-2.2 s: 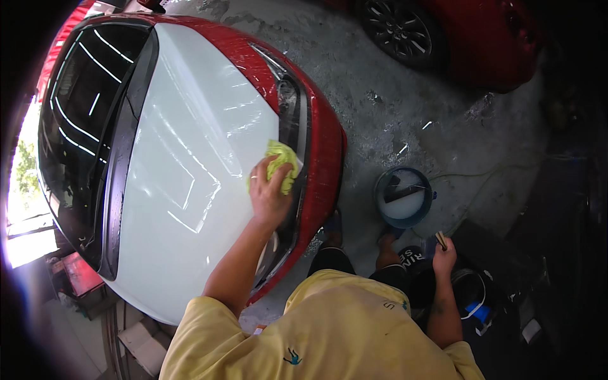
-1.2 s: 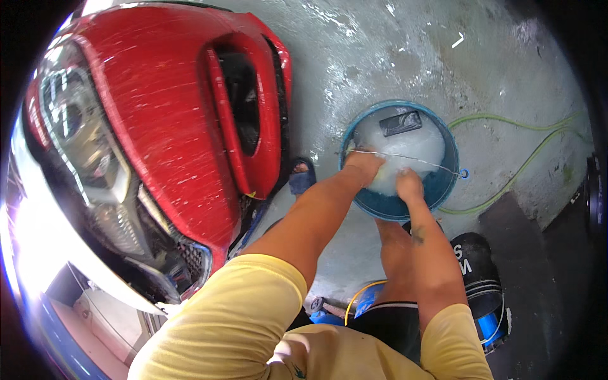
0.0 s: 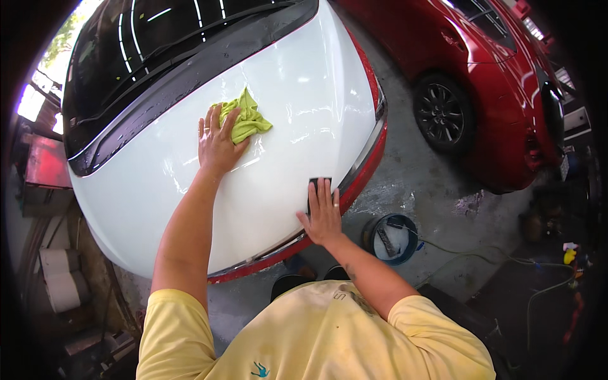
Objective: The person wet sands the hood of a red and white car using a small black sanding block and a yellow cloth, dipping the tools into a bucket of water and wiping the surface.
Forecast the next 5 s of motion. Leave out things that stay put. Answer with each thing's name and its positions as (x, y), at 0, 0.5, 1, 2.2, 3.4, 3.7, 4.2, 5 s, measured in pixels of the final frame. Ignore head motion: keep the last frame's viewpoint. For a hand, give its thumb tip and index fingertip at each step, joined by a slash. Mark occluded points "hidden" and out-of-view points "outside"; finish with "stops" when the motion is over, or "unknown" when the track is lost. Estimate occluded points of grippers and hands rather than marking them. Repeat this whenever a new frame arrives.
yellow cloth: (243, 118) (246, 118) (241, 125) (240, 94) (226, 107) (220, 120) (223, 112) (229, 109)
small black sanding block: (320, 192) (331, 71) (331, 27) (326, 32) (333, 85) (323, 19) (323, 52) (317, 50)
left hand: (248, 136)/(239, 108) (247, 140)/(239, 108) (254, 145)/(233, 123) (247, 103)/(235, 89) (227, 127)/(219, 102) (224, 136)/(215, 112) (223, 130)/(216, 103) (230, 125)/(222, 99)
right hand: (298, 210)/(313, 179) (309, 86)/(324, 61) (309, 41)/(323, 24) (310, 46)/(321, 28) (312, 104)/(330, 79) (305, 28)/(320, 13) (302, 69)/(321, 47) (301, 64)/(316, 44)

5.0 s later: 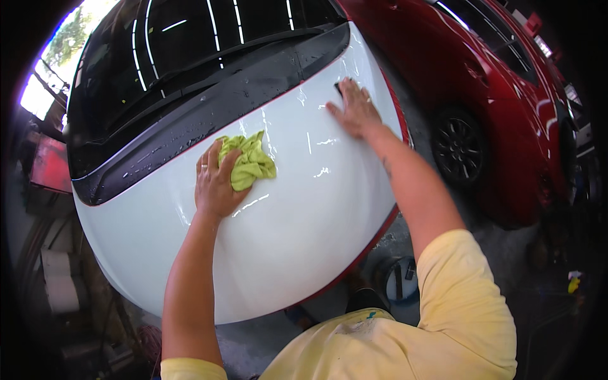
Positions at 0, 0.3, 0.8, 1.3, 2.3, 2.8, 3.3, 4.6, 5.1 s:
yellow cloth: (247, 160) (243, 160) (250, 149) (248, 161) (243, 160) (236, 160) (291, 140) (202, 187) (198, 185)
small black sanding block: (346, 89) (356, 73) (308, 264) (348, 88) (348, 137) (338, 162) (320, 194) (341, 95) (318, 219)
left hand: (248, 178)/(239, 148) (244, 180)/(235, 150) (250, 168)/(241, 139) (248, 182)/(239, 151) (239, 180)/(232, 151) (244, 184)/(228, 151) (301, 145)/(288, 132) (209, 198)/(193, 180) (207, 194)/(191, 177)
right hand: (328, 106)/(344, 82) (328, 77)/(349, 60) (283, 282)/(306, 255) (327, 102)/(345, 81) (320, 157)/(338, 129) (303, 188)/(329, 154) (295, 222)/(304, 188) (307, 109)/(325, 85) (301, 251)/(300, 218)

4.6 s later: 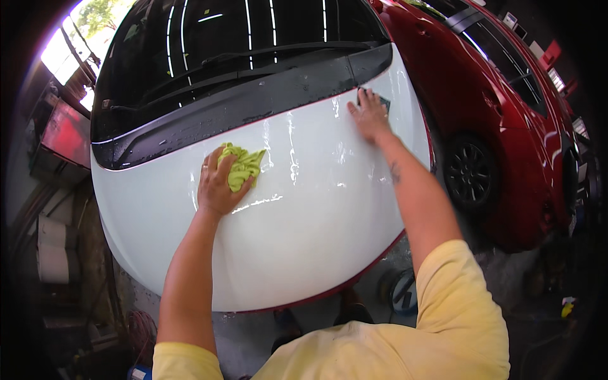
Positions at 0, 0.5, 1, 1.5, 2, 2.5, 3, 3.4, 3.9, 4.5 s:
yellow cloth: (240, 166) (237, 164) (234, 167) (233, 165) (229, 165) (232, 159) (233, 158) (237, 157) (239, 166) (289, 177)
small black sanding block: (373, 103) (347, 210) (378, 125) (366, 183) (374, 135) (356, 241) (349, 243) (300, 287) (371, 101) (321, 225)
left hand: (246, 178)/(233, 158) (244, 175)/(231, 156) (237, 177)/(226, 158) (241, 177)/(229, 157) (237, 176)/(226, 156) (244, 169)/(231, 149) (242, 169)/(228, 149) (247, 169)/(232, 149) (248, 177)/(237, 155) (287, 187)/(265, 183)
right hand: (343, 111)/(359, 93) (327, 240)/(330, 207) (343, 138)/(366, 115) (339, 209)/(354, 175) (342, 147)/(364, 123) (324, 246)/(354, 228) (313, 245)/(344, 226) (271, 294)/(294, 271) (341, 113)/(358, 94) (307, 234)/(301, 215)

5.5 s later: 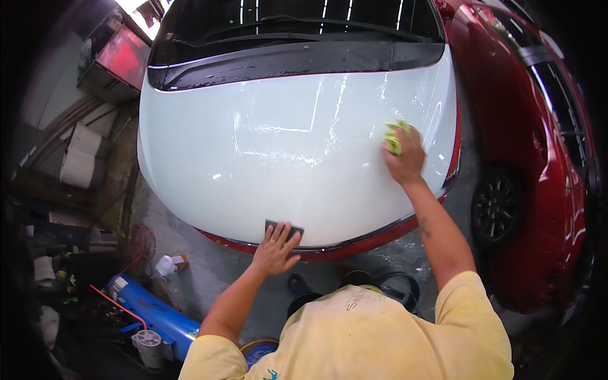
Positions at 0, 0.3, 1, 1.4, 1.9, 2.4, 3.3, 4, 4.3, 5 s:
yellow cloth: (396, 138) (407, 154) (413, 149) (407, 152) (412, 152) (412, 147) (413, 152) (413, 151) (407, 151) (406, 152)
small black sanding block: (284, 233) (323, 142) (266, 214) (310, 88) (279, 162) (253, 226) (250, 204) (263, 208) (303, 83) (302, 83)
left hand: (299, 253)/(297, 226) (341, 176)/(336, 137) (277, 240)/(274, 207) (332, 122)/(315, 85) (294, 197)/(286, 156) (274, 248)/(264, 214) (261, 230)/(258, 194) (278, 237)/(273, 199) (326, 116)/(307, 81) (325, 114)/(308, 82)
right hand: (383, 144)/(390, 128) (395, 160)/(404, 146) (401, 155)/(413, 138) (397, 158)/(409, 139) (401, 157)/(413, 143) (403, 153)/(415, 138) (403, 156)/(415, 140) (403, 155)/(416, 140) (397, 157)/(410, 140) (395, 158)/(408, 140)

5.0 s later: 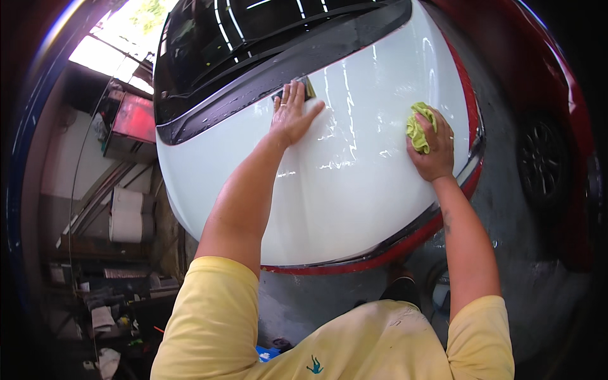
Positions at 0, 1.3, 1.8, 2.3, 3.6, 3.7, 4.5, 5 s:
yellow cloth: (421, 127) (425, 120) (430, 124) (421, 127) (382, 123) (364, 131) (434, 140) (429, 128)
small black sanding block: (294, 92) (309, 232) (357, 155) (366, 83) (310, 239) (310, 240) (298, 151) (304, 247)
left hand: (326, 115)/(301, 89) (328, 257)/(321, 222) (376, 195)/(361, 150) (391, 123)/(373, 79) (326, 267)/(322, 239) (327, 267)/(322, 240) (320, 188)/(308, 151) (323, 269)/(318, 238)
right hand: (413, 138)/(418, 113) (419, 133)/(425, 108) (420, 134)/(426, 109) (409, 144)/(417, 114) (374, 134)/(376, 114) (359, 142)/(359, 126) (426, 144)/(430, 133) (421, 136)/(428, 121)

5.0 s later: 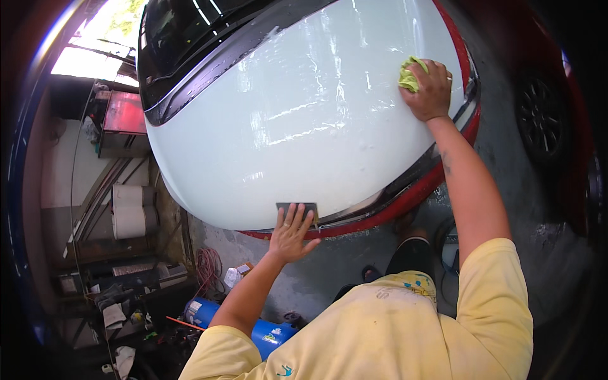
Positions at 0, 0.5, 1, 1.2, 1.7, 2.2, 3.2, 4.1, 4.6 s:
yellow cloth: (412, 74) (404, 88) (436, 57) (428, 61) (434, 55) (437, 58) (435, 53) (434, 57) (437, 66)
small black sanding block: (297, 213) (316, 179) (338, 142) (346, 16) (321, 177) (353, 72) (321, 203) (369, 140) (374, 61)
right hand: (404, 83)/(409, 67) (398, 96)/(401, 78) (424, 64)/(436, 48) (420, 66)/(430, 52) (423, 60)/(434, 47) (424, 64)/(435, 50) (423, 60)/(433, 47) (420, 63)/(432, 48) (429, 74)/(435, 54)

